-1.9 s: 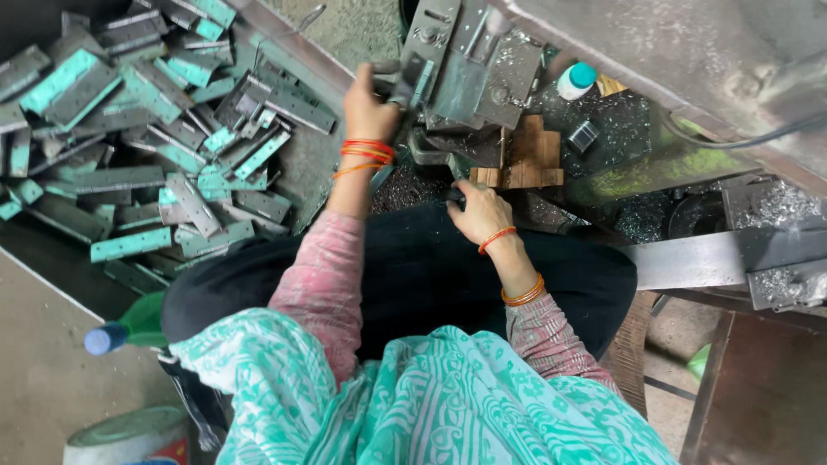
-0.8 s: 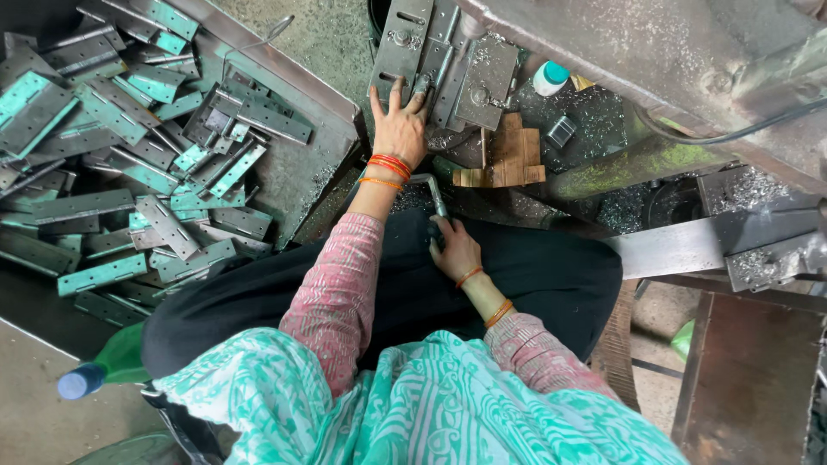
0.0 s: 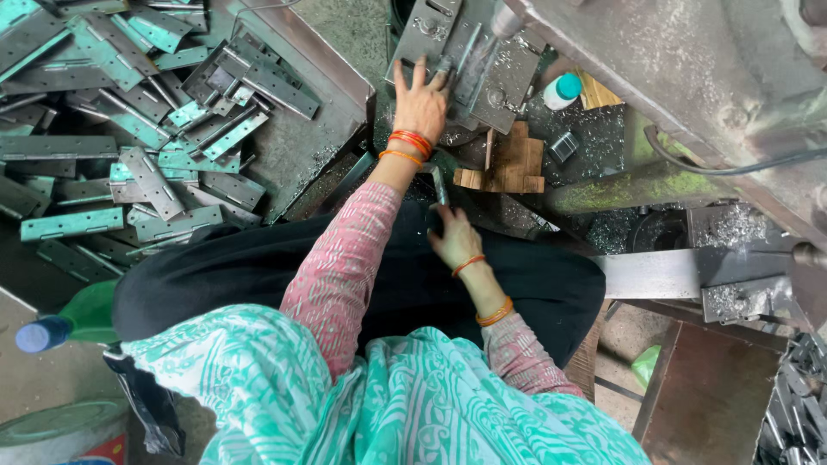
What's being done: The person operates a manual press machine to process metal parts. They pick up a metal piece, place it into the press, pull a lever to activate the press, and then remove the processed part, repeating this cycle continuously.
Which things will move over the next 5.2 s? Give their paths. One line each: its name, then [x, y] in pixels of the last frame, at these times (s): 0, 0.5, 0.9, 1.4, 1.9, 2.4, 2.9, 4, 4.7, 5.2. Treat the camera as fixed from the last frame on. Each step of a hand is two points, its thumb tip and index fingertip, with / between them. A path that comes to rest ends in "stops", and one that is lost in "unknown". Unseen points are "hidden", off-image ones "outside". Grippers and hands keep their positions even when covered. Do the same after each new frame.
steel hinge with holes: [467, 62] [478, 49] [469, 41] [457, 40] [440, 93] [471, 106] [437, 91] [459, 58] [467, 49] [475, 38]
left hand: [442, 95]/[449, 76] [446, 92]/[449, 80] [450, 77]/[452, 59] [437, 93]/[437, 80] [420, 137]/[418, 127] [418, 114]/[430, 94] [423, 139]/[421, 116] [436, 100]/[437, 87] [443, 93]/[446, 82] [442, 97]/[441, 92]
right hand: [430, 234]/[435, 205] [424, 237]/[428, 212] [429, 226]/[433, 206] [428, 218]/[433, 195] [424, 216]/[433, 192] [493, 132]/[496, 125] [441, 148]/[434, 120] [424, 243]/[428, 217] [428, 220]/[436, 198] [435, 215]/[440, 194]

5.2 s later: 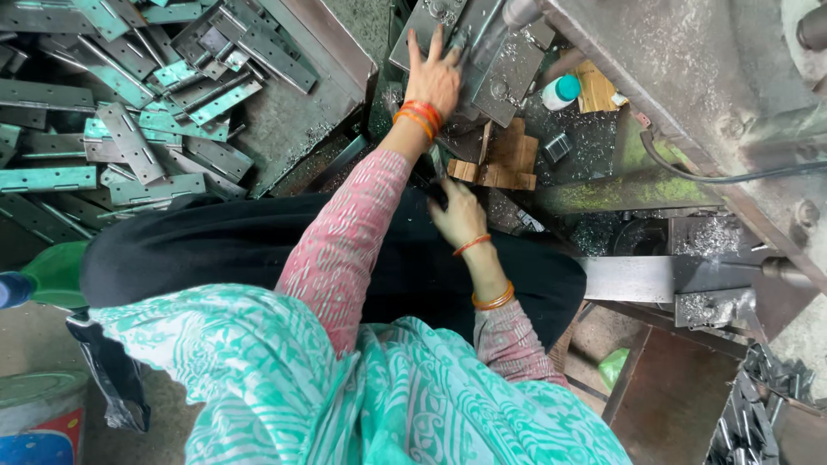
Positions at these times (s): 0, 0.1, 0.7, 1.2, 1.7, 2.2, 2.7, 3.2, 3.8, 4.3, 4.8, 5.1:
metal press lever with black grip: [438, 169] [434, 170] [428, 171] [422, 163] [428, 156] [437, 163] [438, 163] [439, 186] [437, 178] [438, 184] [432, 186] [432, 170]
steel hinge with holes: hidden hidden hidden hidden [260, 100] [398, 47] [461, 67] [470, 67] [474, 44] [488, 31] [491, 23] [474, 21]
left hand: [448, 86]/[446, 81] [453, 73]/[451, 64] [399, 85]/[397, 42] [231, 105]/[227, 95] [260, 115]/[244, 90] [405, 81]/[393, 51] [429, 123]/[460, 98] [439, 102]/[451, 78] [446, 87]/[443, 86] [456, 77]/[465, 59] [462, 59]/[461, 51] [451, 68]/[453, 50]
right hand: [431, 203]/[438, 183] [429, 203]/[435, 183] [425, 198]/[429, 180] [420, 190]/[427, 173] [423, 187]/[430, 171] [429, 197]/[436, 180] [430, 197]/[438, 178] [426, 226]/[433, 199] [426, 219]/[434, 193] [422, 224]/[428, 199] [415, 225]/[421, 202] [423, 209]/[431, 187]

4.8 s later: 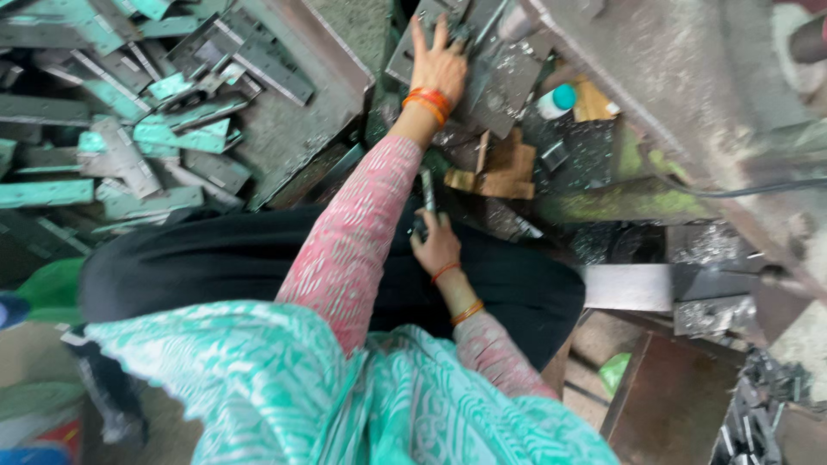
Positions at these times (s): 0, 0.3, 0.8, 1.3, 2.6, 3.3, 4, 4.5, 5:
metal press lever with black grip: [428, 195] [427, 180] [426, 181] [438, 183] [430, 181] [431, 198] [439, 172] [430, 183] [427, 195]
steel hinge with holes: [486, 31] [469, 29] [443, 93] [460, 125] [463, 63] [463, 77] [480, 38] [474, 46] [470, 51]
left hand: [457, 67]/[455, 58] [446, 76]/[447, 58] [416, 132]/[417, 117] [414, 117]/[410, 102] [431, 114]/[440, 83] [430, 116]/[442, 93] [451, 81]/[454, 70] [446, 88]/[447, 80] [447, 95]/[451, 83]
right hand: [411, 234]/[416, 211] [419, 219]/[427, 196] [417, 215]/[425, 195] [474, 151]/[481, 139] [419, 223]/[423, 199] [417, 234]/[421, 210] [432, 211]/[439, 187] [422, 221]/[425, 201] [416, 234]/[419, 215]

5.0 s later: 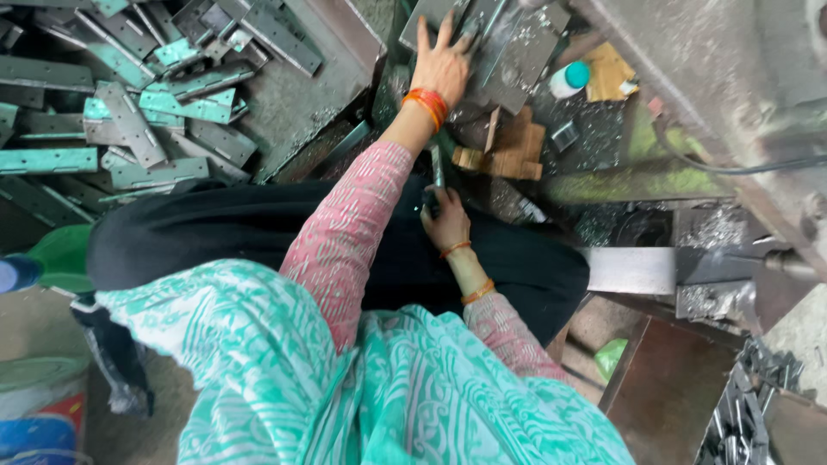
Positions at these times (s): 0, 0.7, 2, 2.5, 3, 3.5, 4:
metal press lever with black grip: [438, 173] [439, 173] [435, 145] [444, 146] [445, 147] [437, 174] [437, 163]
steel hinge with holes: [490, 26] [496, 8] outside outside outside outside hidden
steel hinge with holes: hidden hidden hidden [291, 41] [464, 67] [476, 45] [478, 30]
left hand: [464, 71]/[468, 59] [471, 43]/[473, 28] [295, 103]/[297, 85] [304, 57]/[288, 29] [444, 117]/[467, 77] [448, 88]/[474, 61] [451, 69]/[451, 61]
right hand: [426, 212]/[430, 192] [425, 210]/[430, 188] [432, 175]/[437, 158] [438, 178]/[444, 162] [438, 180]/[445, 162] [421, 212]/[427, 188] [427, 201]/[435, 178]

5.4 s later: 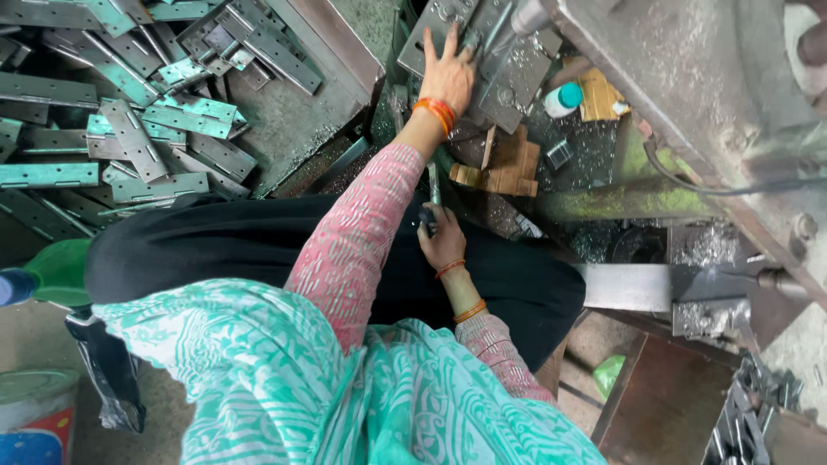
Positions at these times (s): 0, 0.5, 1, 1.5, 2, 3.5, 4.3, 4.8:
metal press lever with black grip: [434, 190] [443, 174] [439, 170] [445, 176] [450, 182] [441, 190] [437, 178] [444, 169]
steel hinge with holes: [494, 31] [499, 23] [493, 25] [473, 95] [469, 126] [481, 76] [490, 46] [498, 38]
left hand: [468, 75]/[469, 66] [476, 61]/[473, 51] [468, 72]/[466, 64] [437, 132]/[448, 106] [423, 104]/[418, 82] [455, 109]/[456, 95] [463, 83]/[461, 81] [467, 82]/[465, 72]
right hand: [419, 221]/[425, 200] [431, 209]/[442, 190] [432, 208]/[436, 188] [437, 206]/[443, 189] [472, 163]/[481, 145] [427, 232]/[434, 206] [429, 217]/[437, 195] [436, 205]/[447, 184]

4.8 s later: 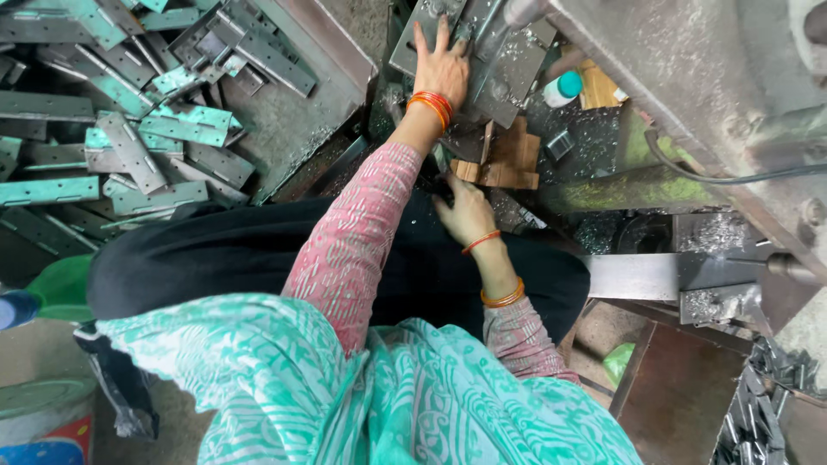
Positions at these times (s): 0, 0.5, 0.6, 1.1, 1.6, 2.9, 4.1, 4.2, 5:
metal press lever with black grip: [441, 163] [440, 167] [441, 164] [441, 164] [437, 176] [427, 163] [439, 165] [439, 169] [430, 183]
steel hinge with holes: [487, 26] [483, 23] [484, 20] [485, 11] stops
steel hinge with holes: hidden hidden hidden hidden hidden [200, 65] [461, 77] [458, 81] [466, 54]
left hand: [459, 73]/[457, 63] [462, 61]/[463, 47] [463, 61]/[462, 45] [464, 54]/[463, 41] [452, 56]/[453, 46] [211, 82]/[214, 76] [440, 125]/[440, 95] [441, 131]/[439, 104] [435, 113]/[437, 94]
right hand: [434, 199]/[444, 178] [436, 203]/[438, 181] [436, 202]/[438, 180] [433, 202]/[437, 180] [424, 216]/[428, 196] [424, 198]/[429, 181] [430, 196]/[442, 183] [429, 196]/[442, 182] [417, 218]/[423, 193]

